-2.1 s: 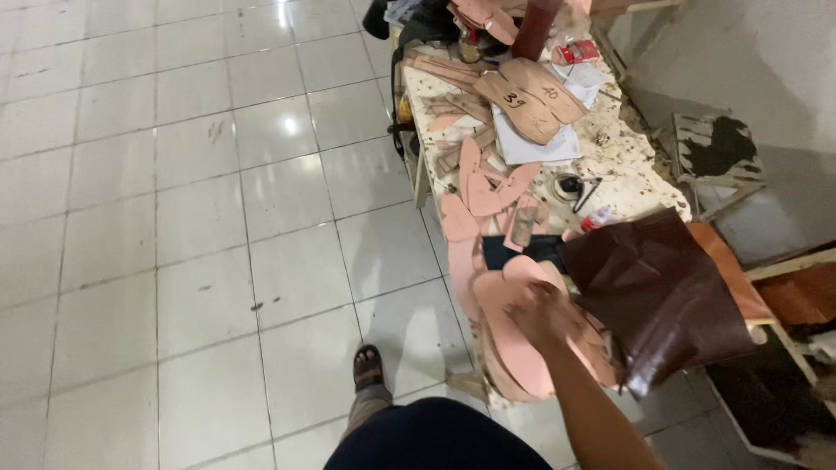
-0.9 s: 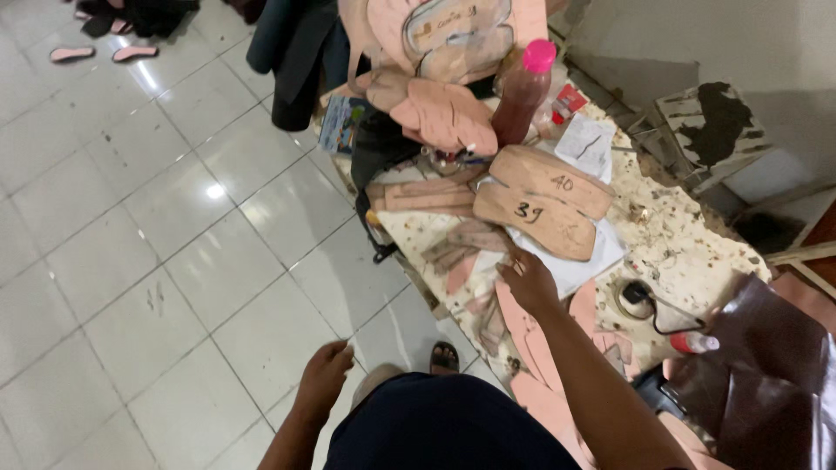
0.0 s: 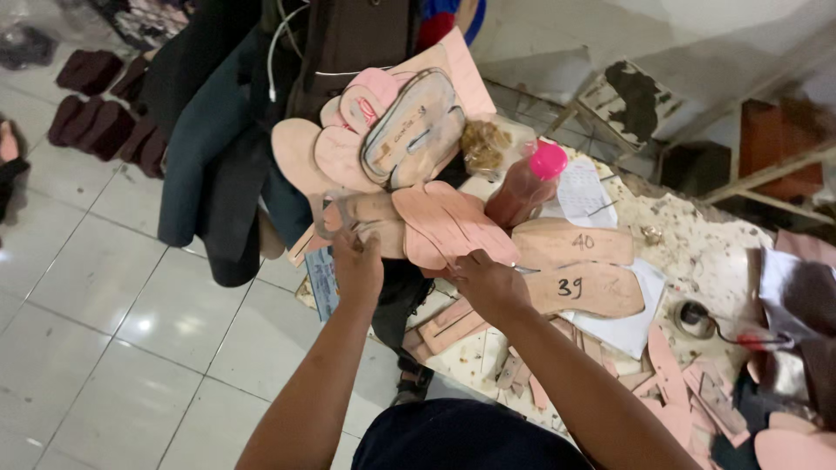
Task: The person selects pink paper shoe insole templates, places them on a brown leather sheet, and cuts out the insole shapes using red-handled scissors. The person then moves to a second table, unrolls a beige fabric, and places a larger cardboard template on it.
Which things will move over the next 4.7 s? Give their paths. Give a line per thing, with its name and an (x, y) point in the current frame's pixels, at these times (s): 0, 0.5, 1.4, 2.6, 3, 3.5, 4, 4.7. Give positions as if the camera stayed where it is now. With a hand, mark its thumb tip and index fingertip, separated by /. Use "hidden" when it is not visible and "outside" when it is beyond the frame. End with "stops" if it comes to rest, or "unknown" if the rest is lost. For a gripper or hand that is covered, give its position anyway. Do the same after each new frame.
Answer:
large double-sole cardboard template marked 40: (413, 128) (415, 128) (546, 247) (585, 286) (732, 428) outside outside outside
smaller double-sole cardboard template: hidden hidden (685, 239) (660, 406) (643, 400) hidden hidden hidden
left hand: (376, 230)/(361, 233) (391, 144)/(364, 136) (472, 338)/(495, 310) (507, 326)/(515, 310) (645, 459)/(653, 446) outside outside outside
right hand: (454, 280)/(460, 263) (472, 319)/(479, 294) (527, 323)/(517, 327) (624, 431)/(626, 427) outside outside outside outside

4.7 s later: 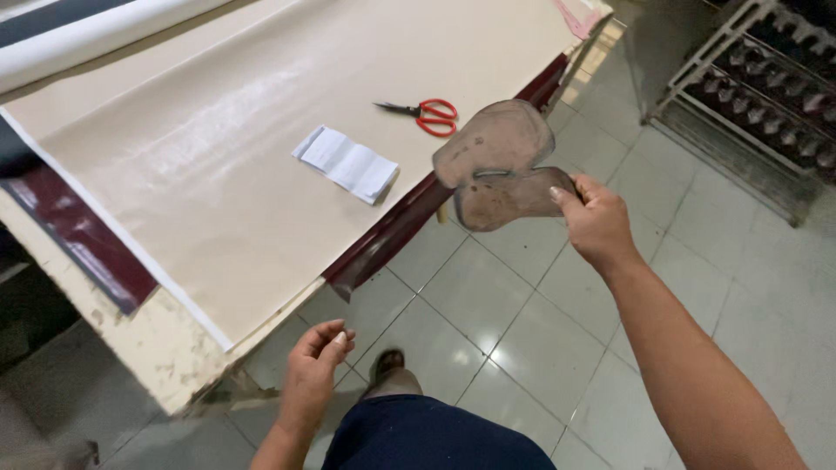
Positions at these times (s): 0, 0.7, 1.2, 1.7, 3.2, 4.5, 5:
large double-sole cardboard template marked 40: (503, 170) (518, 67) (496, 41) (496, 71) stops
left hand: (339, 335)/(344, 323) (465, 154)/(456, 128) (479, 124)/(455, 106) (516, 113)/(512, 114) (499, 119)/(479, 111) (501, 117)/(487, 108) (498, 114)/(498, 104)
right hand: (555, 189)/(552, 186) (563, 74)/(565, 73) (537, 43)/(537, 46) (537, 62)/(533, 64) (542, 70)/(539, 65) stops

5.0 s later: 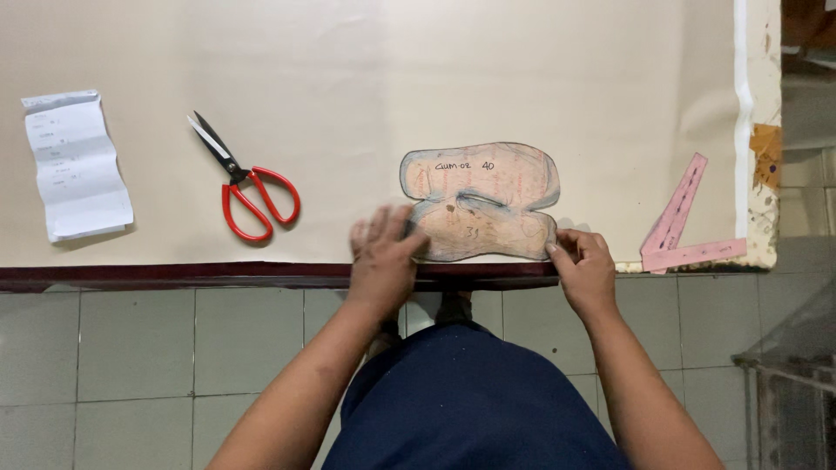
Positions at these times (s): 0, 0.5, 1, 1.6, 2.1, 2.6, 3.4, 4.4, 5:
left hand: (410, 248)/(428, 235) (474, 265)/(469, 233) (473, 270)/(477, 253) (467, 266)/(464, 247) (470, 270)/(471, 245) (471, 264)/(479, 227) (471, 258)/(483, 228) (485, 200)/(473, 213) (450, 243)/(463, 228)
right hand: (553, 247)/(561, 236) (453, 202)/(450, 203) (401, 229)/(406, 225) (425, 193)/(428, 190) (422, 140)/(428, 139) (550, 143)/(554, 142) (561, 216)/(561, 213) (448, 272)/(447, 263) (508, 219)/(502, 218)

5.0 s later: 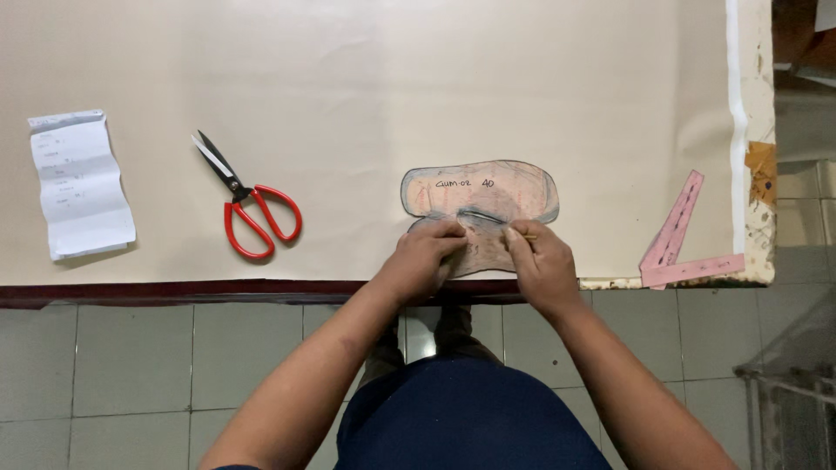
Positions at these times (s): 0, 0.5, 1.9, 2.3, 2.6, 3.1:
large double-sole cardboard template marked 40: (479, 217) (479, 217) (470, 220) (438, 200) (405, 164) (404, 141)
tapered pink strap template: (673, 227) (673, 227) (688, 244) outside (642, 241) (640, 7)
straight pink strap template: (694, 269) (694, 269) (722, 267) (822, 219) (675, 240) (663, 63)
thin marking pen: (520, 234) (491, 215) hidden hidden (692, 254) hidden
left hand: (451, 260)/(463, 245) (457, 261)/(466, 244) (426, 269)/(384, 229) (377, 240)/(376, 244) (383, 238)/(386, 243) (390, 231)/(394, 227)
right hand: (508, 236)/(502, 235) (494, 214)/(492, 214) (656, 281)/(693, 281) (744, 282)/(745, 270) (663, 264)/(671, 245) (663, 129)/(645, 131)

